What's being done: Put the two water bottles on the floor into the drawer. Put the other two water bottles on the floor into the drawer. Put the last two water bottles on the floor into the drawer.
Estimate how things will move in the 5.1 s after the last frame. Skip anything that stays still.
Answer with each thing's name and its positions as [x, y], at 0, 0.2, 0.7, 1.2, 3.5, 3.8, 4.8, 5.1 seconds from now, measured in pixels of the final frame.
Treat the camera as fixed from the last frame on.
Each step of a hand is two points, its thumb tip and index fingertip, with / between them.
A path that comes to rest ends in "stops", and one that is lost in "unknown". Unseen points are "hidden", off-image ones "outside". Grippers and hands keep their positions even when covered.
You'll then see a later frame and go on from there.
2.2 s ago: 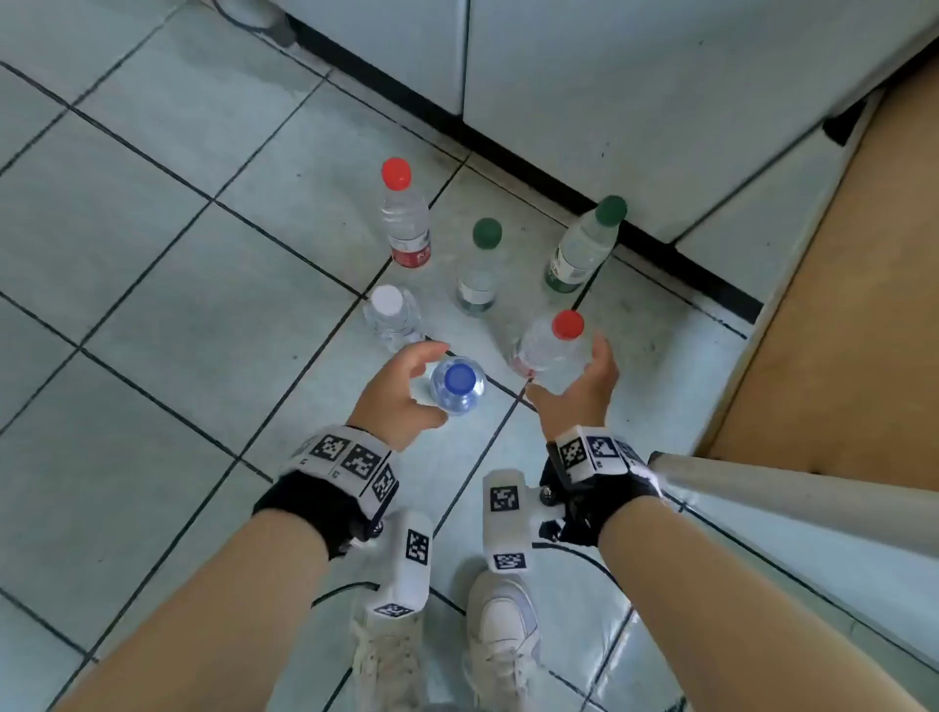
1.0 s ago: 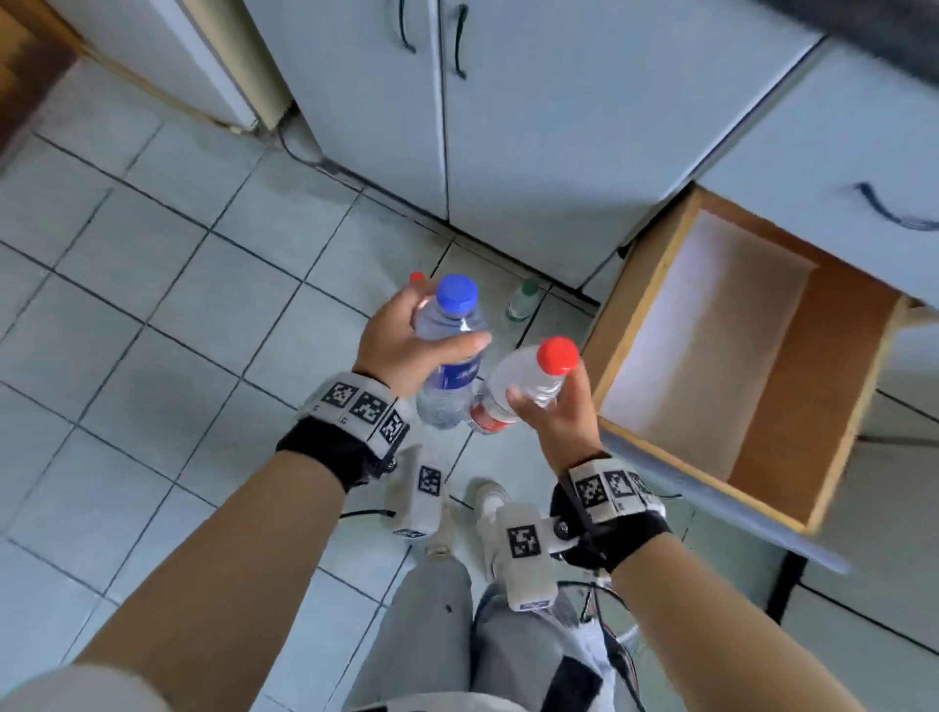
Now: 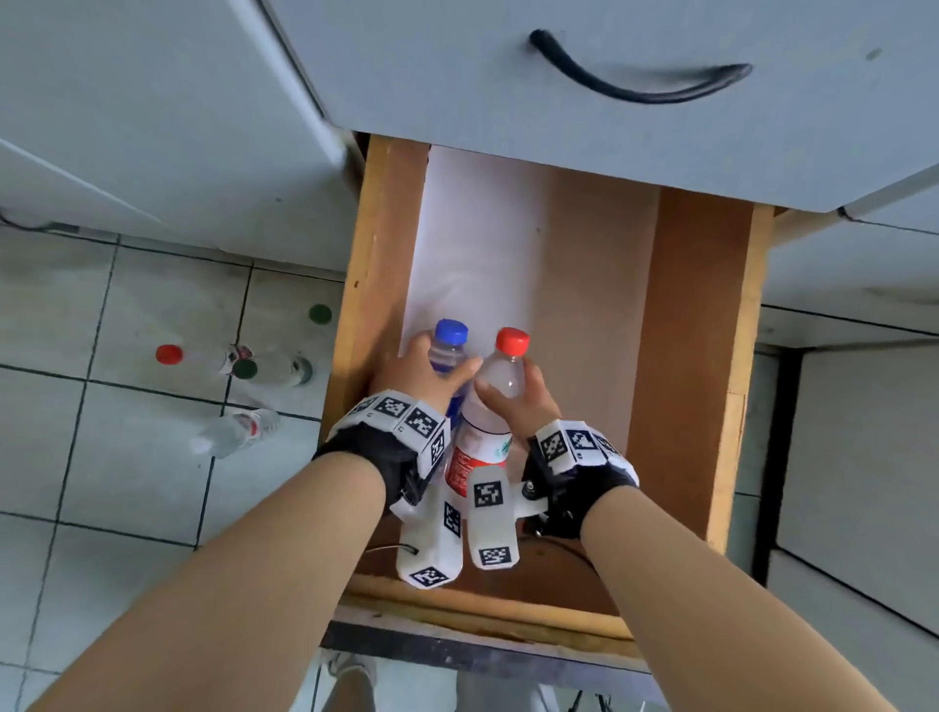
small bottle with dark blue cap and blue label: [446, 374] [437, 375] [414, 384] stops
water bottle with red cap and red label: [487, 414] [477, 411] [481, 356] stops
clear bottle with white cap and red-white label: [235, 432] [235, 432] [235, 432] [235, 432] [522, 434] [529, 411] [517, 419] [517, 419]
water bottle with green cap and green label: [273, 368] [273, 368] [273, 368] [273, 368] [582, 437] [581, 415] [562, 435] [562, 435]
left hand: [477, 356]/[445, 343] [420, 385]/[424, 340] [303, 353]/[329, 330] outside [561, 369]/[536, 368] [567, 379]/[517, 381] outside [14, 386]/[12, 359]
right hand: [472, 378]/[503, 358] [480, 417]/[501, 356] [382, 369]/[375, 345] [133, 423]/[127, 408] [545, 399]/[577, 403] [563, 394]/[606, 392] [112, 396]/[63, 378] [173, 382]/[194, 348]

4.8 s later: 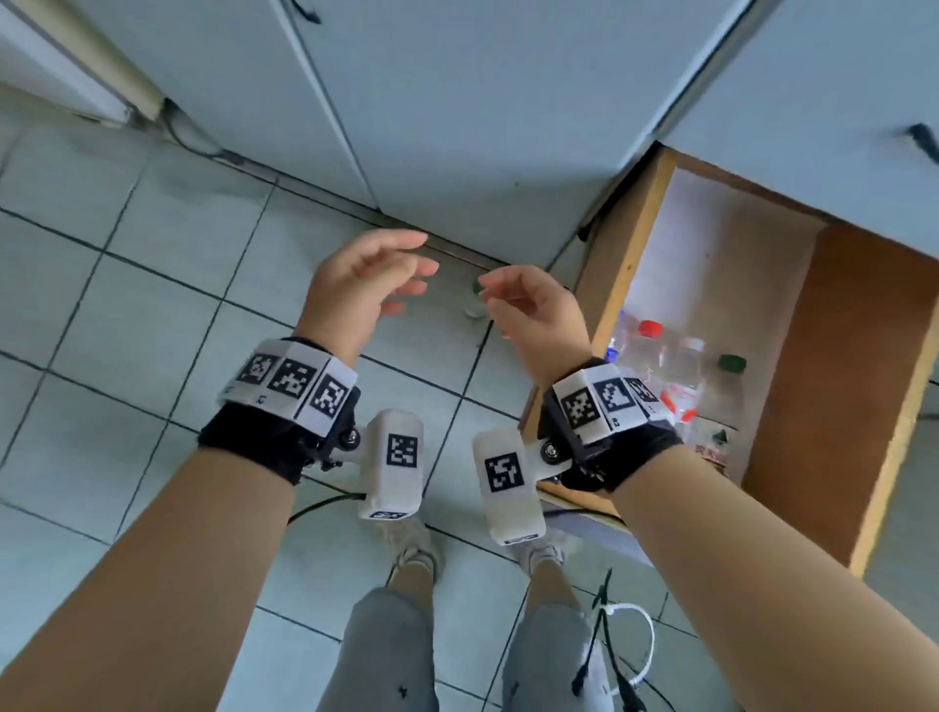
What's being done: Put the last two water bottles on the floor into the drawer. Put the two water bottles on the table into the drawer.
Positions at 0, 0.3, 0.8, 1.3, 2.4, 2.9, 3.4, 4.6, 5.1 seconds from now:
water bottle with red cap and red label: [359, 302] [359, 302] [359, 302] [349, 300] [776, 382] [644, 388] [632, 393] [652, 364] [652, 364]
water bottle with green cap and green label: [477, 299] [477, 299] [477, 299] [442, 310] [861, 419] [775, 419] [792, 433] [781, 441] [781, 441]
left hand: [409, 260]/[429, 238] [335, 287]/[330, 265] [364, 306]/[342, 285] [356, 303]/[355, 285] [858, 326]/[783, 291] [681, 342]/[643, 325] [634, 404]/[635, 330] unknown
right hand: [491, 309]/[478, 287] [422, 313]/[433, 290] [457, 288]/[491, 290] [436, 296]/[456, 297] [846, 342]/[845, 338] [751, 413]/[775, 388] [746, 462]/[754, 453] outside unknown

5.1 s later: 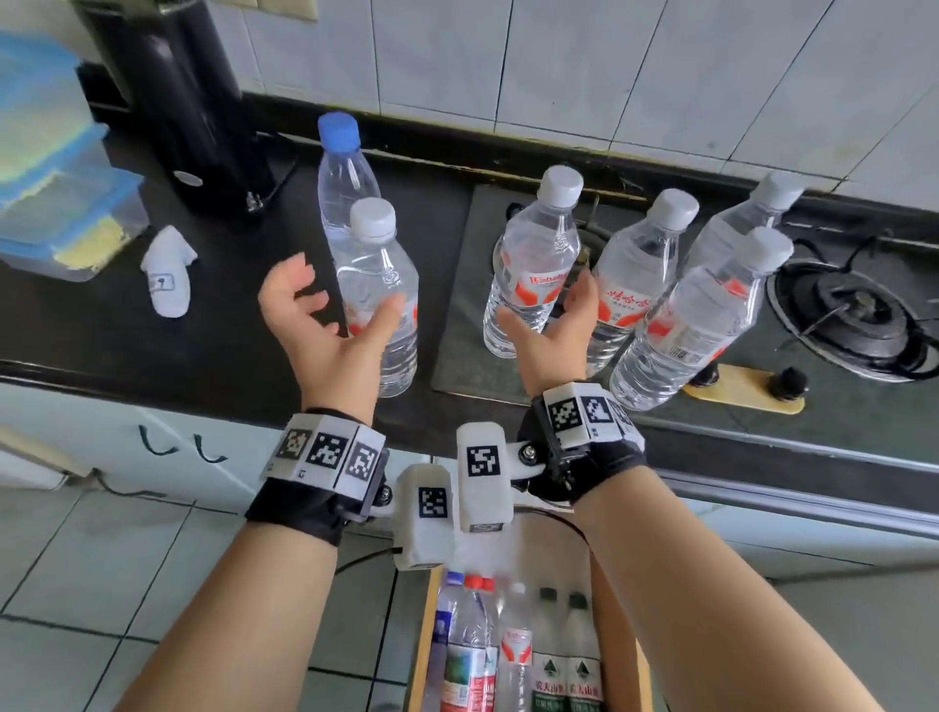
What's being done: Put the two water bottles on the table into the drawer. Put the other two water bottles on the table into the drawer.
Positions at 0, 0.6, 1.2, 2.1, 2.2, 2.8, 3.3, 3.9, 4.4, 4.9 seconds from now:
clear bottle with white cap and red-white label: [379, 301] [429, 377] [523, 616] [504, 661] stops
clear bottle with white cap and red-white label: [531, 267] [520, 335] [584, 621] [540, 661] stops
tall bluish bottle with light blue cap: [345, 191] [345, 191] [345, 191] [345, 191] [345, 191] [345, 191] [347, 210] [418, 257] [537, 506] [502, 642]
clear bottle with white cap and red-white label: [631, 283] [631, 283] [631, 283] [631, 283] [631, 283] [631, 283] [617, 284] [600, 281] [622, 507] [586, 652]
left hand: [398, 304]/[319, 257] [453, 408]/[420, 337] [553, 629]/[516, 576] [517, 667]/[497, 604] [518, 652]/[497, 610] [415, 377]/[403, 345] [396, 235]/[350, 209] [463, 287]/[425, 257] [551, 493]/[519, 454] [539, 636]/[496, 613]
right hand: [496, 310]/[575, 275] [489, 373]/[529, 321] [566, 638]/[588, 601] [542, 668]/[559, 646] [543, 659]/[558, 642] [554, 417]/[573, 392] [542, 332]/[639, 333] [565, 306]/[616, 298] [559, 531]/[586, 481] [562, 661]/[595, 657]

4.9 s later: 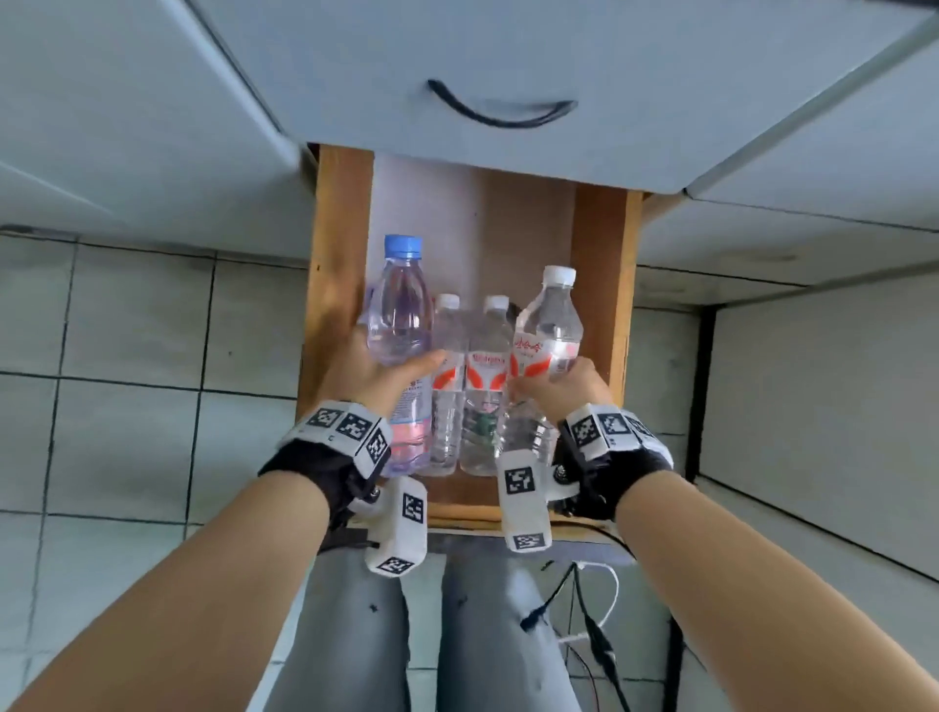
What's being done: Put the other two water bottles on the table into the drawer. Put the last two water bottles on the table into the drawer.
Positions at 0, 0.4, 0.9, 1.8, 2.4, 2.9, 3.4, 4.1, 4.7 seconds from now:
clear bottle with white cap and red-white label: [538, 367] [536, 375] [560, 370] stops
clear bottle with white cap and red-white label: hidden hidden hidden hidden hidden [462, 356] [464, 382] [464, 390] [464, 390]
clear bottle with white cap and red-white label: hidden hidden hidden hidden hidden [550, 364] [515, 385] [522, 391] [521, 392]
left hand: [461, 348]/[414, 327] [456, 374]/[372, 351] [460, 287]/[450, 275] unknown
right hand: [506, 378]/[556, 374] [522, 401]/[542, 401] [551, 322]/[560, 310] unknown

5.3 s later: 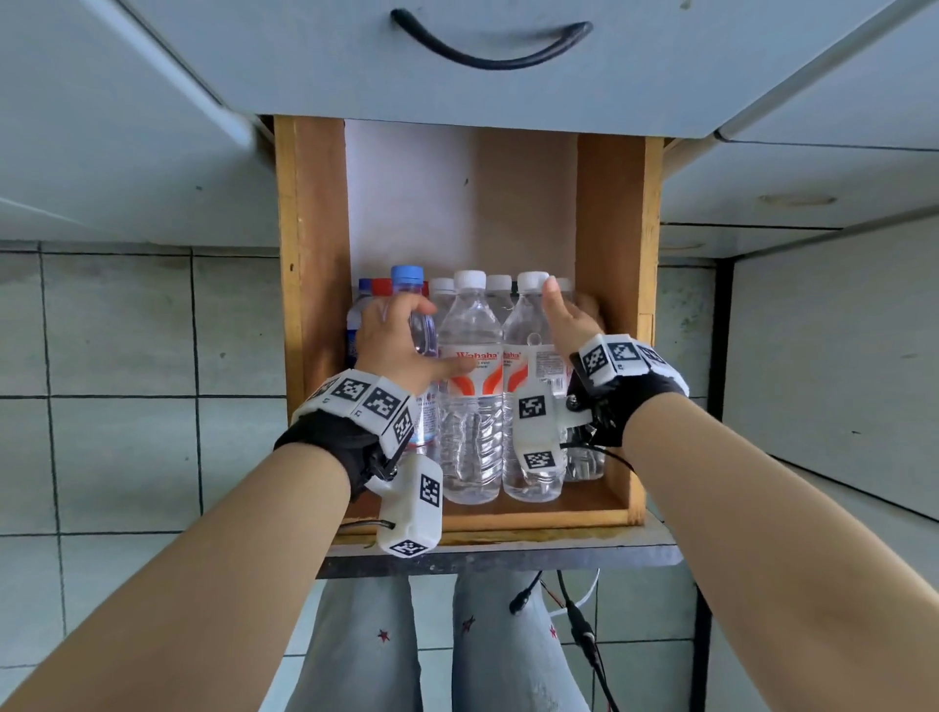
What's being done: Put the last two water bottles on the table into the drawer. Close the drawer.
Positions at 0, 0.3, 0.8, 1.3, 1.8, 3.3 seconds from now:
tall bluish bottle with light blue cap: [411, 360] [412, 363] [409, 381] stops
wooden drawer with pale front: [467, 338] [467, 338] [467, 338] [467, 338] [470, 335] [464, 180]
left hand: [477, 366]/[436, 315] [471, 367]/[427, 292] [432, 388]/[415, 356] [405, 586]/[416, 607] [380, 580]/[397, 587] [384, 279]/[394, 249]
right hand: [547, 276]/[545, 303] [548, 303]/[556, 299] [560, 437]/[560, 423] [524, 588]/[523, 601] [544, 573]/[541, 545] [564, 282]/[554, 266]

